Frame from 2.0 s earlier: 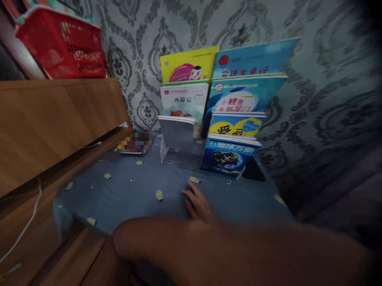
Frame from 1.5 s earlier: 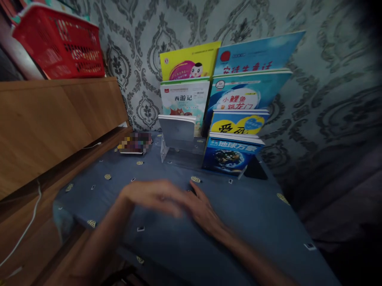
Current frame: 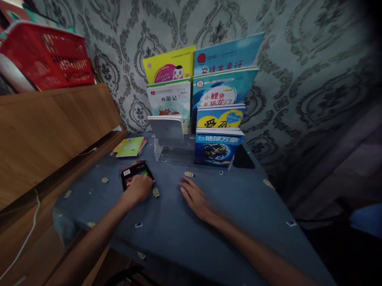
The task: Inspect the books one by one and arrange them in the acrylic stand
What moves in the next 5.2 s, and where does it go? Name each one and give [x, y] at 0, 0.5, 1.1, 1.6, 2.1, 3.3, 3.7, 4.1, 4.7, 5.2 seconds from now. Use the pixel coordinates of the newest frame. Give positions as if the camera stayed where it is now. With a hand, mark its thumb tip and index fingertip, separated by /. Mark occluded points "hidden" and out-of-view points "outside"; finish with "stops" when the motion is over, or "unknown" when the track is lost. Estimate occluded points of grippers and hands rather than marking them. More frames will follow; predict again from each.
red folk culture book with black back cover: [137, 176] [173, 204] [215, 216] [264, 228] [255, 224] [241, 221] stops
left hand: [155, 187]/[154, 185] [157, 188]/[157, 177] [196, 199]/[201, 186] [230, 191]/[232, 188] [222, 191]/[225, 189] [200, 180]/[212, 184] [199, 181]/[212, 185] [199, 182]/[212, 183] [205, 183]/[211, 184] [263, 228]/[265, 215]
right hand: [182, 188]/[177, 184] [190, 178]/[184, 177] [181, 241]/[178, 242] [208, 235]/[201, 233] [227, 206]/[223, 190] [240, 199]/[238, 188] [217, 198]/[210, 188] [215, 193]/[211, 183] [251, 194]/[241, 188] [260, 191]/[247, 179]

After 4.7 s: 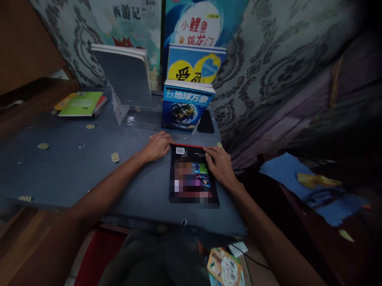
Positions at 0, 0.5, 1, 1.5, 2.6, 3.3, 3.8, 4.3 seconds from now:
red folk culture book with black back cover: [192, 174] [192, 174] [192, 174] [192, 174] [192, 174] [195, 175] [193, 203] [212, 167]
left hand: [169, 145]/[175, 146] [208, 178]/[212, 168] [206, 210]/[219, 206] [185, 150]/[192, 146] [182, 150]/[190, 146] [183, 151]/[189, 148] [180, 173]/[189, 168] unknown
right hand: [206, 153]/[199, 148] [213, 150]/[206, 141] [212, 149]/[207, 141] [206, 153]/[202, 145] [177, 212]/[169, 198] [210, 221]/[208, 201] [221, 251]/[215, 239] [248, 165]/[239, 161]

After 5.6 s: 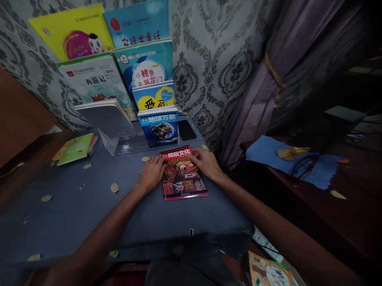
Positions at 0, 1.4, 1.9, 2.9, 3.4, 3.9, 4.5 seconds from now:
left hand: [165, 164]/[166, 159] [168, 160]/[168, 160] [183, 156]/[188, 154] stops
right hand: [191, 156]/[189, 152] [194, 154]/[184, 147] [195, 157]/[184, 149] [204, 197]/[194, 191] [200, 202]/[188, 196] [175, 223]/[166, 207] [209, 211]/[199, 201]

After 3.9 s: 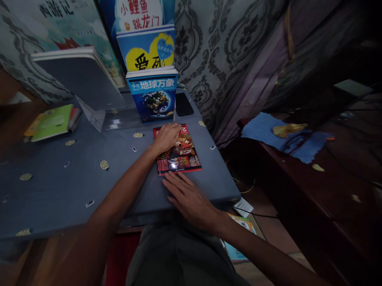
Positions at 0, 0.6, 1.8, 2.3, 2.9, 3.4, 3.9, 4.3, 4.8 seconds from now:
left hand: [178, 132]/[183, 132] [178, 132]/[183, 132] [163, 139]/[165, 135] unknown
right hand: [169, 196]/[161, 182] [203, 184]/[194, 175] [177, 131]/[172, 126] [177, 129]/[173, 126] [178, 130]/[173, 126] [187, 126]/[181, 123] [190, 136]/[184, 131] [192, 139]/[184, 135] [188, 134]/[183, 129]

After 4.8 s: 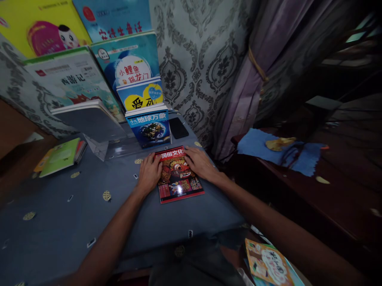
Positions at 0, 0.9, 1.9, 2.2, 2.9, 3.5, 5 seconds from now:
red folk culture book with black back cover: [179, 174] [177, 174] [163, 168] [162, 168] [164, 174] [148, 174] [124, 174]
left hand: [160, 163]/[161, 156] [158, 162]/[160, 155] [148, 151]/[153, 155] [147, 151]/[152, 154] [156, 160]/[157, 154] [155, 151]/[157, 148] [138, 148]/[138, 137]
right hand: [186, 157]/[181, 152] [186, 162]/[183, 154] [174, 154]/[170, 156] [173, 154]/[169, 156] [172, 160]/[167, 161] [154, 158]/[151, 152] [129, 163]/[122, 162]

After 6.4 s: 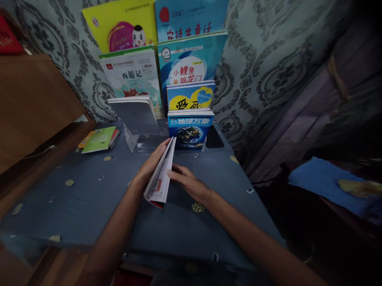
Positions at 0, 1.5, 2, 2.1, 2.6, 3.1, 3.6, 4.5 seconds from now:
red folk culture book with black back cover: [161, 173] [173, 172] [166, 168] [166, 169] [162, 169] [145, 159] [139, 140] [132, 105]
right hand: [165, 171]/[159, 166] [180, 167]/[175, 161] [172, 167]/[172, 158] [171, 166]/[173, 157] [173, 166]/[173, 156] [155, 155]/[154, 146] [149, 138]/[149, 130] [148, 104]/[145, 103]

